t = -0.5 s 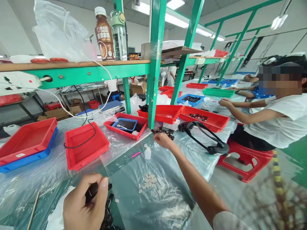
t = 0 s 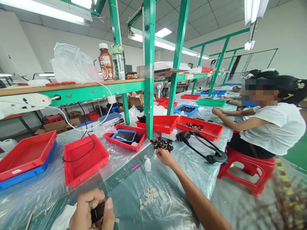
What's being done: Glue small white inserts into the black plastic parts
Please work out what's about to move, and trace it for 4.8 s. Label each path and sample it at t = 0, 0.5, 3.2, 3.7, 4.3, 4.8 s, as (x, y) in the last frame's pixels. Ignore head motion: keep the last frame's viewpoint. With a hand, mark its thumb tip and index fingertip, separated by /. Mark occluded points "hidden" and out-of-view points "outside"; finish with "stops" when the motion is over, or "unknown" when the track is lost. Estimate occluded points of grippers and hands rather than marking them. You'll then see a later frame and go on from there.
black plastic part: (101, 199) (108, 199) hidden hidden hidden (107, 196)
right hand: (151, 151)/(153, 153) (119, 204)/(119, 199) unknown

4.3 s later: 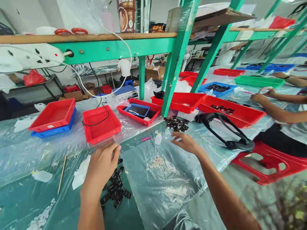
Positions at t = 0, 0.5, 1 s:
black plastic part: hidden (119, 154) (108, 143)
small glue bottle with yellow nozzle: (158, 139) (156, 138) (144, 123)
left hand: (119, 147)/(121, 150) (122, 153)/(119, 152) (111, 143)/(110, 145)
right hand: (172, 133)/(172, 133) (154, 142)/(154, 136) (142, 127)/(141, 117)

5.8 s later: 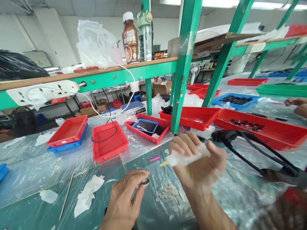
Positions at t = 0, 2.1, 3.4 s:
right hand: (207, 140)/(201, 141) (107, 188)/(110, 192) unknown

